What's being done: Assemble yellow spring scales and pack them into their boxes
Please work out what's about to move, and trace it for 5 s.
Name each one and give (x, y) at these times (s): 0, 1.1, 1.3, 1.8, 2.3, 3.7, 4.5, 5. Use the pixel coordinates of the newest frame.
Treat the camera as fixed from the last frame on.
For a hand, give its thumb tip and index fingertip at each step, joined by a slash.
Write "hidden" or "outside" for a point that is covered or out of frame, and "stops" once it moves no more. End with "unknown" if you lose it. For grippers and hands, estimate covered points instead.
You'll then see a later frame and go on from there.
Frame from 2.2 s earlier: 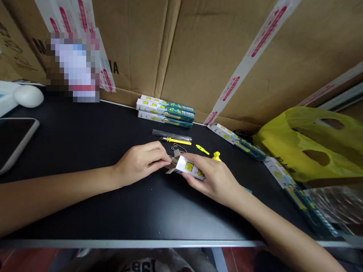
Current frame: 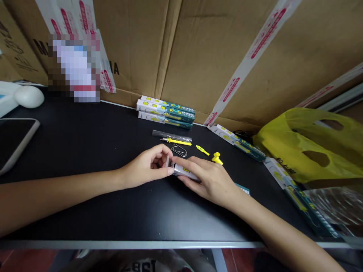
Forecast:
white and teal product box: (205, 178) (207, 181) (209, 182) (205, 183) (172, 153) (176, 127) (172, 99) (171, 100)
left hand: (174, 170)/(172, 161) (173, 167)/(161, 174) (173, 173)/(165, 178) (177, 180)/(160, 178) (143, 127)/(138, 133) (136, 110)/(131, 118) (144, 93)/(144, 90) (146, 97)/(142, 86)
right hand: (182, 176)/(173, 159) (179, 181)/(178, 167) (178, 181)/(177, 167) (176, 183)/(174, 168) (185, 174)/(185, 155) (205, 139)/(219, 136) (195, 108)/(201, 108) (196, 109)/(199, 108)

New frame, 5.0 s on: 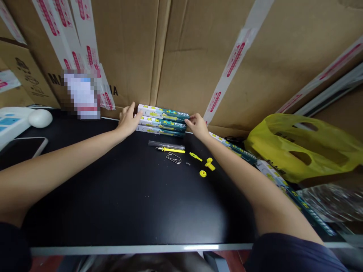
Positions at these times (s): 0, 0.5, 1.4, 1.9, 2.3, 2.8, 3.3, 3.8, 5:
yellow rod with spring: (171, 150) (172, 150) (179, 167) (191, 154) (199, 150) (185, 183) (178, 166) (176, 169) (174, 171)
round yellow cap: (202, 174) (202, 174) (202, 174) (202, 174) (202, 174) (202, 174) (202, 174) (202, 173) (188, 172)
clear plastic tube: (167, 145) (169, 146) (168, 137) stops
left hand: (142, 112)/(138, 104) (166, 155)/(166, 152) (174, 166)/(177, 163) (176, 171)/(180, 148) (183, 266)/(208, 226) (184, 188)/(181, 181) (175, 166)/(173, 168) (173, 171)/(174, 171) (175, 173)/(176, 173)
right hand: (186, 120)/(190, 120) (198, 153)/(198, 151) (186, 169)/(189, 173) (195, 160)/(199, 167) (199, 160)/(203, 169) (179, 185)/(184, 187) (203, 165)/(203, 165) (202, 176)/(203, 174) (186, 178)/(186, 170)

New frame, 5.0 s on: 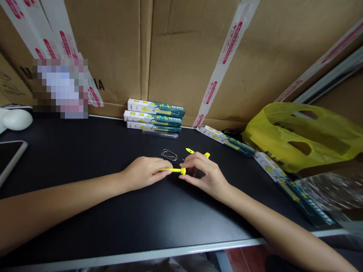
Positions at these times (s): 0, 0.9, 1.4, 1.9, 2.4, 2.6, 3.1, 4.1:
yellow rod with spring: (169, 170) (177, 179) (172, 167) (168, 170) (159, 155) (160, 159) (161, 172) (163, 189)
round yellow cap: (183, 171) (175, 178) (167, 167) hidden hidden hidden hidden hidden
metal wire hook: (169, 155) (169, 155) (169, 155) (169, 155) (172, 163) (173, 167) (175, 175) (186, 183)
U-shaped metal loop: (169, 155) (169, 155) (169, 155) (169, 155) (172, 161) (173, 164) (174, 169) (184, 178)
left hand: (169, 172)/(171, 172) (173, 188)/(175, 176) (168, 172)/(169, 166) (172, 173)/(170, 174) (166, 155)/(164, 160) (167, 160)/(164, 164) (164, 173)/(168, 173) (172, 189)/(178, 182)
right hand: (182, 178)/(181, 169) (172, 185)/(176, 173) (181, 170)/(183, 172) (178, 175)/(177, 171) (180, 167)/(176, 167) (179, 171)/(178, 172) (181, 173)/(181, 173) (192, 181)/(192, 185)

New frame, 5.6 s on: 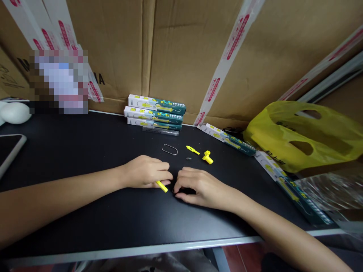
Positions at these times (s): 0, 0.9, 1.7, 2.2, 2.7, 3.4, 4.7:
yellow rod with spring: (159, 184) (159, 180) (160, 180) (164, 181) (164, 184) (165, 179) (163, 171)
metal wire hook: hidden (178, 188) (185, 186) (178, 178) (176, 187) hidden (177, 172)
left hand: (169, 182)/(169, 179) (168, 178)/(168, 177) (168, 179)/(167, 178) (170, 184)/(170, 178) (174, 188)/(174, 187) (174, 184)/(169, 183) (170, 173)/(167, 179)
right hand: (179, 196)/(176, 196) (186, 186)/(181, 186) (197, 184)/(195, 188) (186, 181)/(185, 181) (173, 189)/(178, 189) (174, 184)/(177, 185) (177, 175)/(181, 176)

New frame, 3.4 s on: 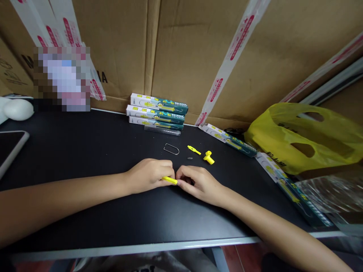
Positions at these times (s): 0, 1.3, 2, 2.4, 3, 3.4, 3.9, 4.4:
yellow rod with spring: (166, 178) (164, 170) (164, 172) stops
left hand: (176, 183)/(171, 182) (172, 172)/(169, 178) (172, 174)/(170, 181) (172, 175)/(168, 181) (172, 176)/(166, 182) (172, 175)/(168, 182) (173, 176)/(166, 183) (170, 175)/(168, 182)
right hand: (176, 183)/(179, 184) (179, 174)/(182, 176) (178, 175)/(181, 178) (177, 175)/(181, 178) (176, 177)/(182, 178) (177, 177)/(183, 179) (177, 178)/(183, 185) (177, 176)/(183, 182)

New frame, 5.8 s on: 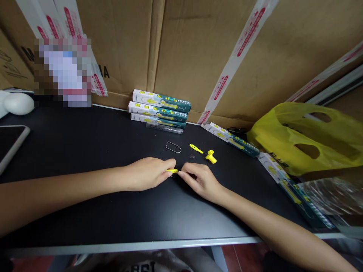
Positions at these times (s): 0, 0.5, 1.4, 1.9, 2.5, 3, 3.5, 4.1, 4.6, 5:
yellow rod with spring: (168, 171) (171, 171) (171, 171) (168, 163) (169, 168) stops
metal wire hook: (175, 175) (177, 172) (177, 172) (179, 165) (179, 168) (179, 172) (179, 171) (178, 174) stops
left hand: (171, 173)/(167, 176) (172, 172)/(168, 175) (172, 173)/(165, 182) (175, 162)/(167, 171) (177, 168)/(174, 176) (176, 172)/(175, 180) (175, 171)/(174, 177) (173, 174)/(172, 177) (178, 170)/(170, 177) (175, 172)/(169, 179)
right hand: (180, 174)/(188, 182) (179, 172)/(186, 181) (179, 173)/(187, 181) (183, 165)/(188, 173) (182, 169)/(185, 175) (182, 170)/(187, 178) (181, 167)/(186, 177) (180, 168)/(188, 177) (180, 169)/(184, 175) (179, 175)/(182, 176)

